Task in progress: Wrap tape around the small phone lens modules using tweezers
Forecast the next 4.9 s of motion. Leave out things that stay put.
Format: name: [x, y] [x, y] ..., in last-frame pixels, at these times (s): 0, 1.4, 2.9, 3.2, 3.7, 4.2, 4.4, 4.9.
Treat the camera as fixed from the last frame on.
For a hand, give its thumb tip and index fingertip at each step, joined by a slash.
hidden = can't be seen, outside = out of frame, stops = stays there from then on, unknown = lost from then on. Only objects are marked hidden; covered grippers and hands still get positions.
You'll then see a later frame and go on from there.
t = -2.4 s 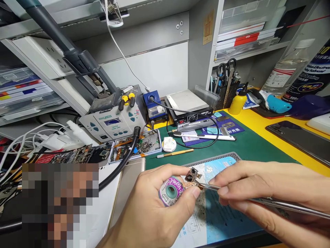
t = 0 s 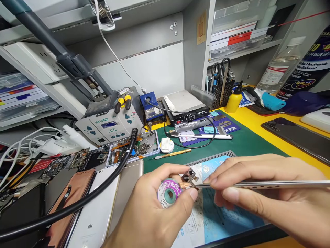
metal tweezers: [266, 184] [253, 176] [262, 178] [263, 175] [267, 181] [264, 196] [262, 203] [260, 211]
phone camera lens module: [189, 176] [194, 187] [186, 174] [189, 179] [190, 183] [189, 184] stops
solder wick spool with purple label: [169, 194] [171, 199] [163, 190] [165, 192] [165, 194] [168, 199] [169, 200] [170, 202]
left hand: [195, 186]/[193, 174] [201, 199]/[201, 186] [196, 182]/[190, 173] [194, 186]/[188, 176] [197, 192]/[190, 179] [189, 194]/[193, 180] [188, 195]/[196, 182] [185, 196]/[194, 183]
right hand: [221, 202]/[211, 192] [225, 200]/[218, 199] [232, 197]/[229, 194] [233, 204]/[226, 188] [227, 207]/[218, 193] [226, 216]/[211, 198] [227, 214]/[213, 198] [233, 226]/[210, 206]

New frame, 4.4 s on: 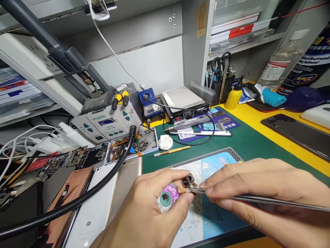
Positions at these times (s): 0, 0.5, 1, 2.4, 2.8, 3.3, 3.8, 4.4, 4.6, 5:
metal tweezers: [263, 200] [261, 209] [261, 184] [242, 166] [242, 167] [240, 167] [240, 164] [238, 165] [240, 167] [241, 169]
phone camera lens module: [188, 181] [188, 183] [190, 182] [195, 186] [196, 187] [195, 186] [192, 182] [192, 184] [193, 185] [193, 187]
solder wick spool with purple label: [168, 198] [169, 200] [170, 202] [176, 206] [176, 206] [177, 206] [174, 205] [175, 205] stops
left hand: [187, 192]/[195, 179] [184, 193]/[193, 180] [182, 193]/[194, 176] [181, 195]/[199, 181] [181, 196]/[200, 181] [181, 195]/[199, 180] [185, 192]/[196, 179] [187, 192]/[198, 179] stops
right hand: [226, 211]/[213, 195] [232, 222]/[210, 204] [221, 208]/[213, 196] [214, 186]/[208, 185] [212, 189]/[208, 186] [214, 189]/[208, 188] [215, 185]/[209, 182] [214, 187]/[210, 184] [212, 188]/[207, 187] [211, 191]/[207, 190]

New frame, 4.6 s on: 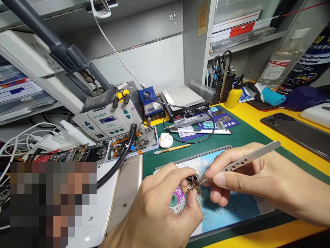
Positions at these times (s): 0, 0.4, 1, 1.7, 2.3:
metal tweezers: [239, 163] [240, 165] [246, 170] [244, 167] [254, 167]
phone camera lens module: [193, 181] [193, 183] [193, 182] [188, 177] [196, 193]
solder wick spool with purple label: [177, 200] [177, 201] [177, 199] [170, 192] [160, 184]
left hand: [187, 187]/[197, 174] [189, 188]/[199, 176] [189, 190]/[199, 177] [185, 184]/[195, 175] [184, 179]/[188, 175]
right hand: [211, 183]/[207, 182] [211, 185]/[207, 185] [212, 193]/[206, 191] [213, 183]/[210, 186] [215, 187]/[211, 182]

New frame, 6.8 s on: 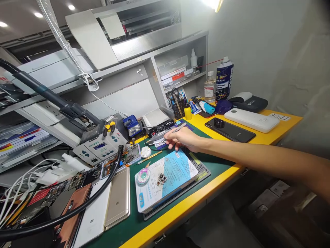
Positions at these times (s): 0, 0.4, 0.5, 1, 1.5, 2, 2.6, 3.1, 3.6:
metal tweezers: [175, 131] [174, 132] [175, 131] [175, 132] [171, 134] [159, 141] [174, 128] [167, 130] [171, 138]
right hand: [162, 136]/[162, 138] [162, 136]/[163, 138] [162, 135]/[163, 138] [164, 138]/[164, 139] [159, 141]/[161, 140] [159, 146]/[155, 140] [160, 131]/[165, 135] [160, 129]/[166, 141] [158, 147]/[169, 147]

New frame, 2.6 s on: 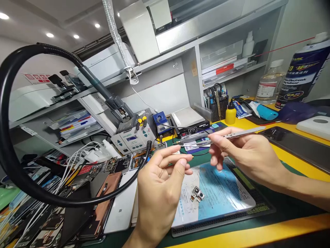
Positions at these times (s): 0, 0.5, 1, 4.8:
metal tweezers: [229, 136] [220, 138] [225, 149] [224, 148]
right hand: [209, 137]/[211, 143] [210, 135]/[215, 151] [204, 158]/[218, 160] [206, 162]/[202, 159]

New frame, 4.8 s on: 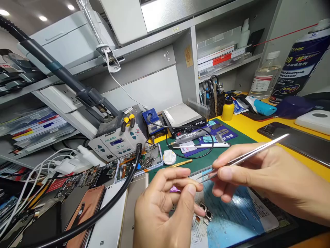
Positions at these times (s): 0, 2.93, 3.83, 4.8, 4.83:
metal tweezers: [244, 158] [232, 157] [239, 166] [234, 162] [235, 162]
right hand: [220, 178]/[212, 173] [216, 168]/[215, 176] [223, 184]/[216, 175] [219, 178]/[212, 174] [220, 179]/[213, 174]

